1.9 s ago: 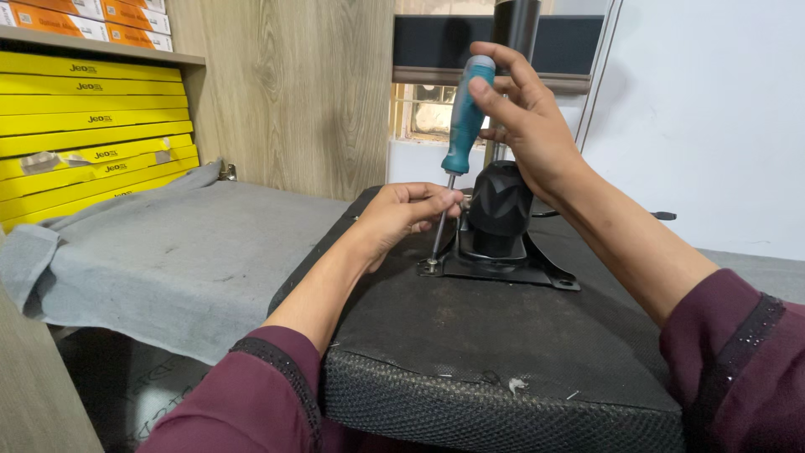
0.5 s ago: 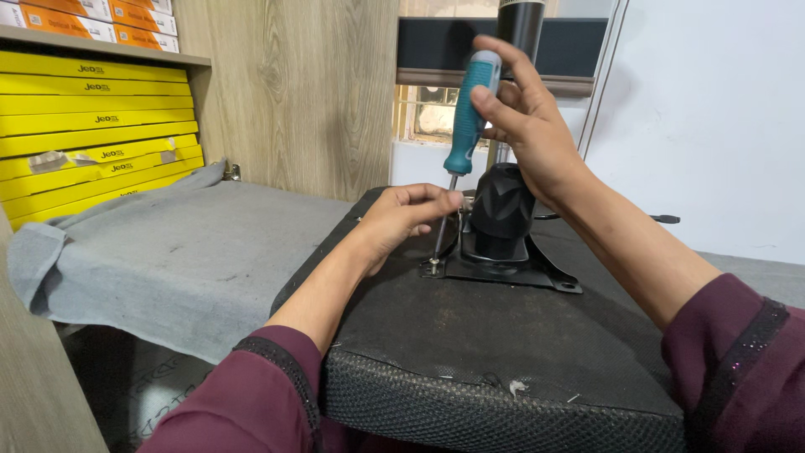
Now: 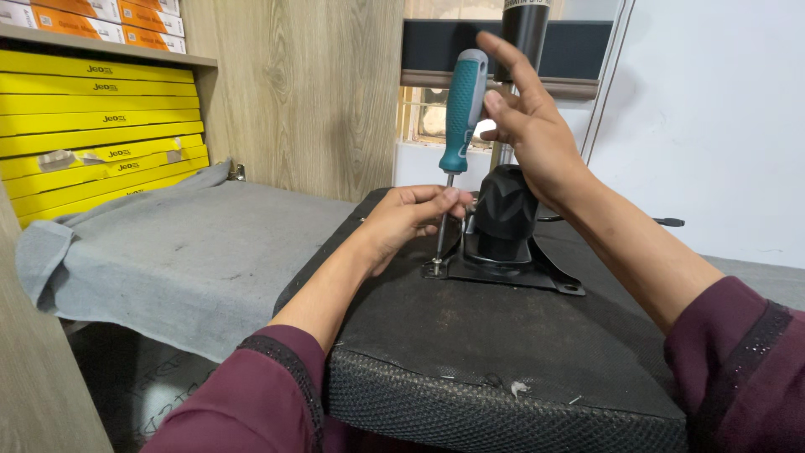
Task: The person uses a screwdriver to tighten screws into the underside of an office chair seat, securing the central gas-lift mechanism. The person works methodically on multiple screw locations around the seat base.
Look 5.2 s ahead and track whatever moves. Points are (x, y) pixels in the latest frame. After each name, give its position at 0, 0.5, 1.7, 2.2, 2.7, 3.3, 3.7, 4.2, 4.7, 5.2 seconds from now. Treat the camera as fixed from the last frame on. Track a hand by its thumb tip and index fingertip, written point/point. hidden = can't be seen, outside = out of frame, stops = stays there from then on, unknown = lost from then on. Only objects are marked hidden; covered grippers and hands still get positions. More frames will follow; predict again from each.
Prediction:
left hand: (454, 194)/(465, 206) (455, 196)/(468, 202) (452, 191)/(466, 196) (454, 191)/(464, 197) (457, 193)/(463, 203) (463, 205)/(450, 213) (451, 186)/(462, 193) (458, 194)/(458, 197) stops
right hand: (485, 97)/(485, 39) (476, 100)/(485, 47) (471, 112)/(492, 38) (470, 107)/(489, 40) (449, 126)/(490, 34) (447, 140)/(480, 44) (450, 138)/(484, 43) (448, 139)/(485, 38) (450, 137)/(488, 36) (452, 130)/(487, 38)

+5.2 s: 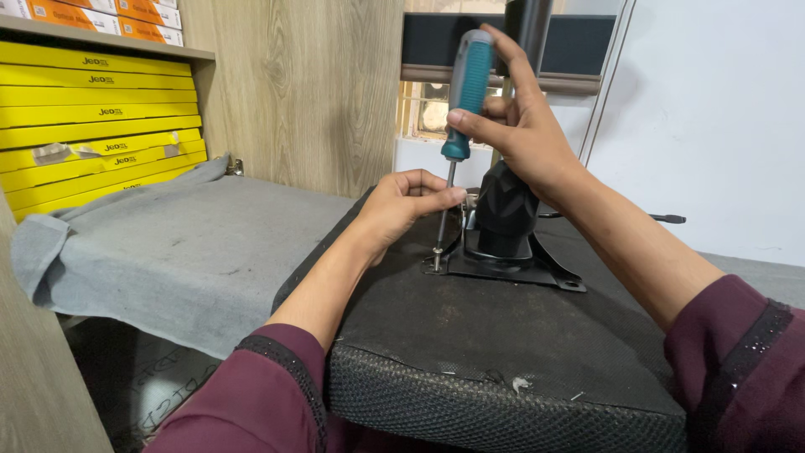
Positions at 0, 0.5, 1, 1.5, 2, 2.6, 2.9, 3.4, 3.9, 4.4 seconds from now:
left hand: (461, 190)/(458, 193) (457, 187)/(463, 195) (459, 191)/(457, 197) (444, 259)/(456, 248) (452, 264)/(447, 254) (440, 269)/(432, 261) (443, 271)/(438, 255) stops
right hand: (454, 123)/(490, 29) (455, 119)/(487, 38) (456, 119)/(478, 51) (466, 115)/(481, 53) (469, 116)/(492, 24) (483, 87)/(501, 24) (490, 83)/(496, 35) (488, 84)/(504, 23) (480, 79)/(497, 15) (484, 73)/(503, 21)

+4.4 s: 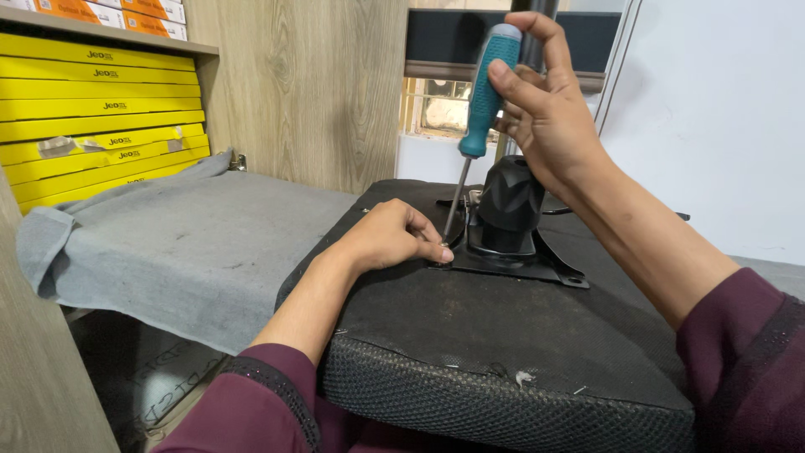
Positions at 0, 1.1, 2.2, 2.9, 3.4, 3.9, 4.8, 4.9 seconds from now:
right hand: (489, 67)/(508, 14) (499, 60)/(509, 21) (511, 61)/(512, 13) (499, 62)/(511, 23) (498, 70)/(507, 19) (513, 66)/(522, 20) (521, 56)/(519, 22) (517, 58)/(514, 23)

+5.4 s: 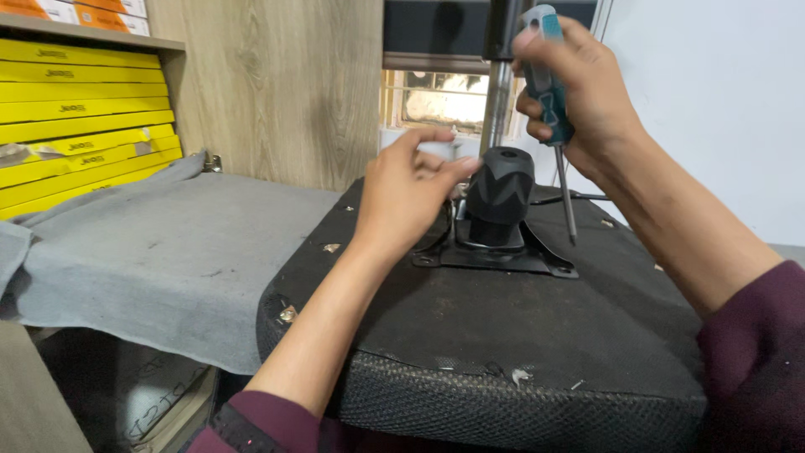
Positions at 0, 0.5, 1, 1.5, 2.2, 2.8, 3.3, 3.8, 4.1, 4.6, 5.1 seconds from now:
teal and grey screwdriver: (553, 113) (748, 205) outside outside outside outside outside outside outside outside outside
silver screw: (455, 146) (655, 187) (722, 244) hidden hidden hidden hidden hidden hidden hidden hidden
left hand: (471, 165)/(452, 145) (636, 186)/(647, 184) (661, 230)/(668, 194) (772, 329)/(764, 299) outside outside outside outside outside outside outside
right hand: (522, 45)/(523, 42) (673, 178)/(661, 191) (757, 242)/(755, 248) (770, 292)/(776, 294) outside outside outside outside outside outside outside

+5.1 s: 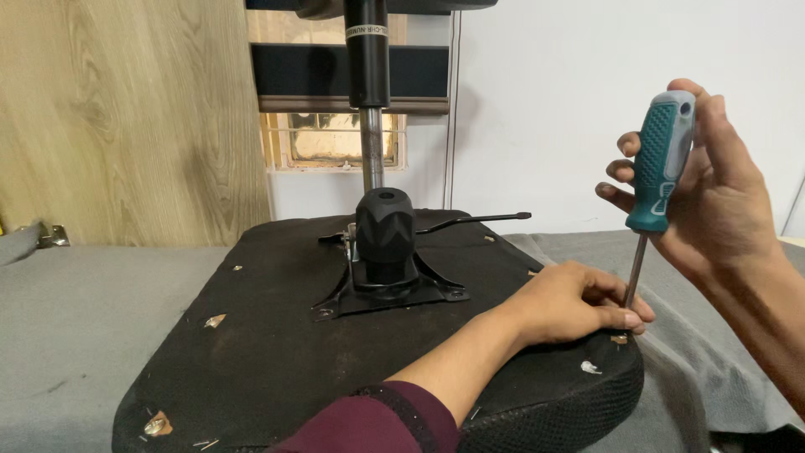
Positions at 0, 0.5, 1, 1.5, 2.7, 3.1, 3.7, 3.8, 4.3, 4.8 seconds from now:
teal and grey screwdriver: (650, 208) (656, 207) (651, 209) (647, 207) (635, 210) (636, 208) (629, 206) (627, 205) (618, 207) (632, 210)
left hand: (640, 322)/(644, 313) (635, 339)/(637, 321) (633, 340)/(641, 327) (636, 337)/(639, 326) (628, 299)/(645, 294) (631, 280)/(624, 279) (638, 271)/(640, 272) (640, 270)/(637, 275) (636, 282)/(623, 281) (643, 287)/(619, 284)
right hand: (699, 112)/(663, 91) (716, 100)/(678, 88) (711, 108)/(671, 100) (695, 104)/(656, 84) (663, 103)/(638, 108) (682, 103)/(640, 95) (679, 103)/(603, 117) (678, 101)/(612, 114) (644, 106)/(603, 103) (637, 98)/(629, 103)

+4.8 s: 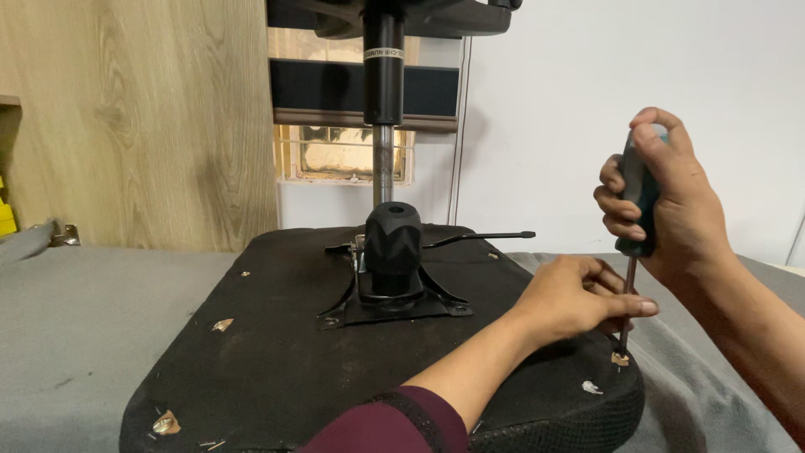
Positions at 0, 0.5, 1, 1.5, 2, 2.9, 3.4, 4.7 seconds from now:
teal and grey screwdriver: (636, 232) (643, 229) (653, 226) (648, 229) (648, 229) (644, 231) (630, 231) (645, 231)
left hand: (646, 308)/(622, 303) (636, 291)/(642, 290) (648, 300)/(632, 295) (646, 301)/(639, 293) (647, 297)/(647, 299) (644, 290)/(655, 296) (649, 295)/(640, 298) (649, 286)/(652, 293)
right hand: (645, 125)/(636, 129) (669, 133)/(653, 129) (703, 109)/(669, 131) (686, 120)/(651, 129) (714, 112)/(662, 129) (688, 117)/(649, 135) (671, 129)/(625, 121) (718, 114)/(660, 131)

